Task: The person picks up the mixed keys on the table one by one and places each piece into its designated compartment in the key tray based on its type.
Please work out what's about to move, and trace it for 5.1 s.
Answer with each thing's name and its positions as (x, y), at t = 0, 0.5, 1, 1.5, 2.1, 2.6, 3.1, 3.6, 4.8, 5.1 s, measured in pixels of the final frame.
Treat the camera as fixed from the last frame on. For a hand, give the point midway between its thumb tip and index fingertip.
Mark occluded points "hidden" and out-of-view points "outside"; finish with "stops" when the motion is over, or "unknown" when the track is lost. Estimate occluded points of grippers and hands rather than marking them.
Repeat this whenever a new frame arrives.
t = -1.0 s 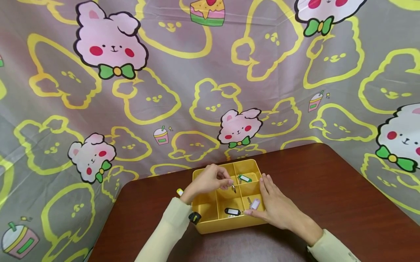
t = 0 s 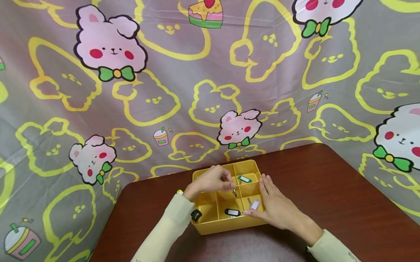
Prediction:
key with black tag: (234, 191) (235, 194) (235, 197) (236, 198) (235, 207) stops
left hand: (233, 188) (234, 191) (234, 193) (233, 195) (230, 194) (231, 192) (222, 190) (216, 188) (196, 184) (191, 185)

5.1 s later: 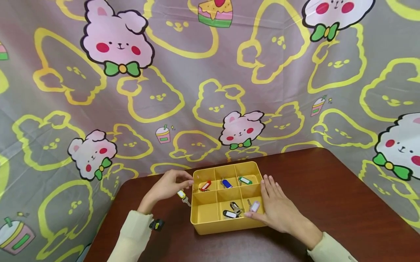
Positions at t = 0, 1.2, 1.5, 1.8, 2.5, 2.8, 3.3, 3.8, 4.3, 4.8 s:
left hand: (193, 184) (184, 185) (183, 187) (185, 188) (186, 191) (186, 192) (186, 195) stops

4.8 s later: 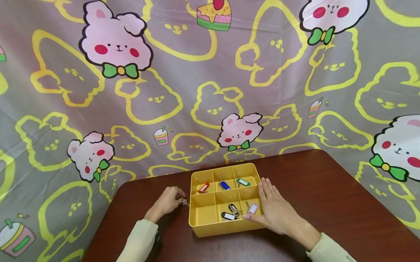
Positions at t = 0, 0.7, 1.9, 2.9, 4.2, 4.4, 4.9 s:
key with yellow tag: (183, 202) (184, 201) (184, 199) (179, 196) (182, 197) (183, 196) (183, 193)
left hand: (183, 200) (183, 200) (181, 198) (180, 193) (179, 191) (180, 190) (179, 187)

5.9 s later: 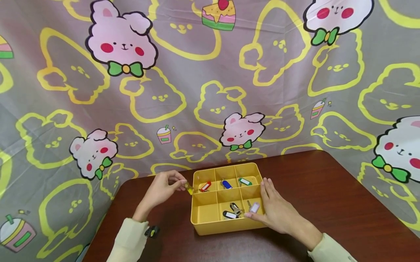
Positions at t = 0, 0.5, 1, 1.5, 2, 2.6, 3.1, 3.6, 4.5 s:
key with yellow tag: (189, 189) (192, 190) (195, 191) (200, 191) (204, 192) (209, 195) (212, 197) (212, 200) (213, 204)
left hand: (185, 183) (188, 183) (192, 185) (197, 184) (202, 185) (208, 188) (210, 189) (212, 194) (211, 200)

